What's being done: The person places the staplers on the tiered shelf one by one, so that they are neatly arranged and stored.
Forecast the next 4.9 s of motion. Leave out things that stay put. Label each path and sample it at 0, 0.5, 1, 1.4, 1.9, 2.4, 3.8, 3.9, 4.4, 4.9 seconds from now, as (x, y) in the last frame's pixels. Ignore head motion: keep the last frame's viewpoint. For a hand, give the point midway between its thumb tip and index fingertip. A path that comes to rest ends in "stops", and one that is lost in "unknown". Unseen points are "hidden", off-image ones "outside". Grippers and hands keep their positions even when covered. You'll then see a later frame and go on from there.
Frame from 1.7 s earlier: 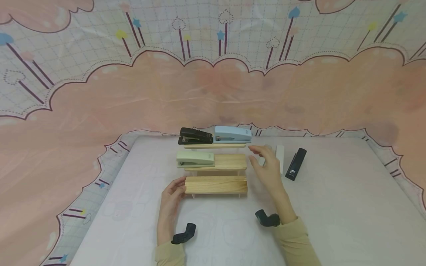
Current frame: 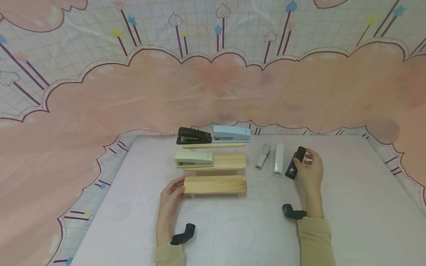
glossy black stapler: (296, 163) (296, 162) (296, 158) (296, 158) (298, 158) (301, 154) (284, 154) (283, 154) (275, 155) (262, 152)
right hand: (298, 153) (296, 155) (294, 152) (295, 152) (297, 153) (299, 149) (283, 148) (281, 149) (271, 151) (259, 148)

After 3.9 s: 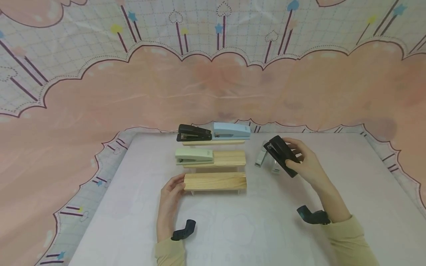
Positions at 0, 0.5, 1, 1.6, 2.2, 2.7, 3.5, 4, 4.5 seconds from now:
glossy black stapler: (282, 155) (273, 156) (260, 152) (244, 153) (235, 155) stops
right hand: (280, 150) (270, 151) (258, 148) (240, 150) (230, 152) (227, 151) (227, 151) (233, 148) (247, 145)

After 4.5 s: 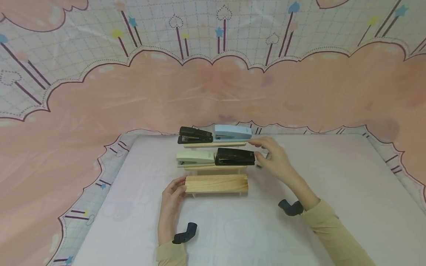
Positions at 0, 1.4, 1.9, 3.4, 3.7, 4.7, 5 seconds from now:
white stapler: (279, 157) (279, 157) (279, 157) (280, 154) (281, 156) (287, 161) (288, 165)
right hand: (248, 147) (275, 148) (277, 149) (275, 147) (276, 148) (280, 149) (280, 150)

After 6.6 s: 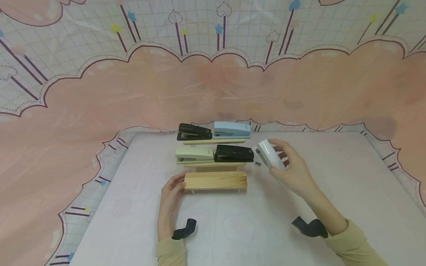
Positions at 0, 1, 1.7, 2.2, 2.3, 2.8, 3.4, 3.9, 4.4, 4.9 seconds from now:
white stapler: (270, 158) (235, 166) (214, 172) (204, 175) (203, 175) (198, 177) stops
right hand: (266, 154) (232, 164) (208, 171) (198, 173) (197, 173) (192, 173) (187, 175) (189, 175) (196, 173) (211, 171)

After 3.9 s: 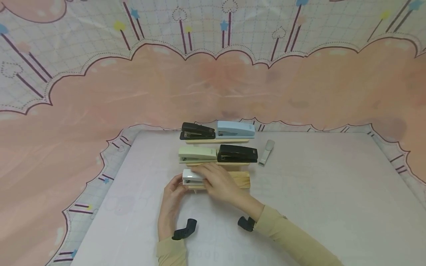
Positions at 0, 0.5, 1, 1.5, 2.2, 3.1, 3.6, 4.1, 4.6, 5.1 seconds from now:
right hand: (193, 174) (201, 172) (216, 170) (233, 168) (259, 161) (265, 150) stops

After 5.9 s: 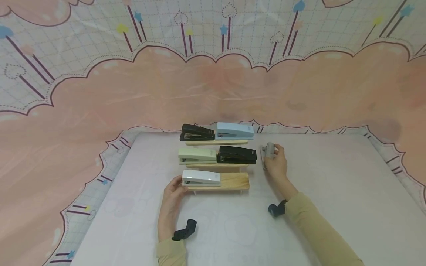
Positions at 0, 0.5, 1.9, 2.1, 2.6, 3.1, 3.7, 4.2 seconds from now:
small gray stapler: (268, 155) (270, 158) (278, 167) (275, 167) (277, 170) (273, 173) (255, 178) (240, 180)
right hand: (268, 151) (272, 155) (277, 163) (275, 162) (275, 165) (271, 169) (253, 174) (239, 177)

